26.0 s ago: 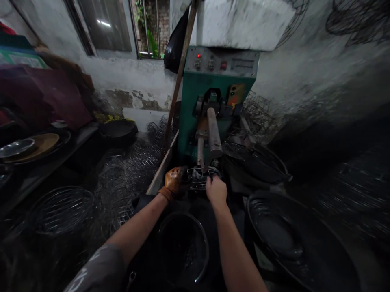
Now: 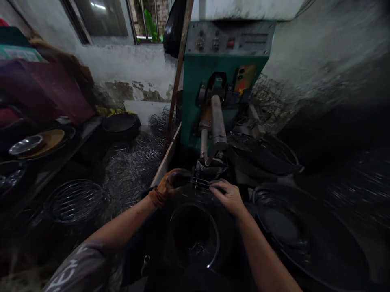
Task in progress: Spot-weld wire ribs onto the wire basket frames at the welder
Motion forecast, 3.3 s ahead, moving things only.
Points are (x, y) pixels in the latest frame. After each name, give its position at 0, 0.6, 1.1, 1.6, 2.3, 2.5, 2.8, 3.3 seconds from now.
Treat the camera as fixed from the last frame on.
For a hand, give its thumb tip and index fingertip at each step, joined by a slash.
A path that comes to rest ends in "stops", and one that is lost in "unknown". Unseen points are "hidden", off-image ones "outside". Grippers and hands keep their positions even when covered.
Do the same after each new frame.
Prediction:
oval wire basket frame: (197, 183) (197, 186) (197, 184) (197, 185) (198, 185) (200, 182) (206, 178) (208, 176)
left hand: (188, 186)/(188, 174) (191, 186)/(194, 181) (178, 182)/(186, 175) unknown
right hand: (210, 186)/(209, 188) (205, 186)/(202, 188) (207, 186)/(205, 189) (209, 187)/(206, 189) (207, 186)/(205, 188) (208, 181)/(208, 184) (214, 177)/(212, 178) (217, 175)/(216, 177)

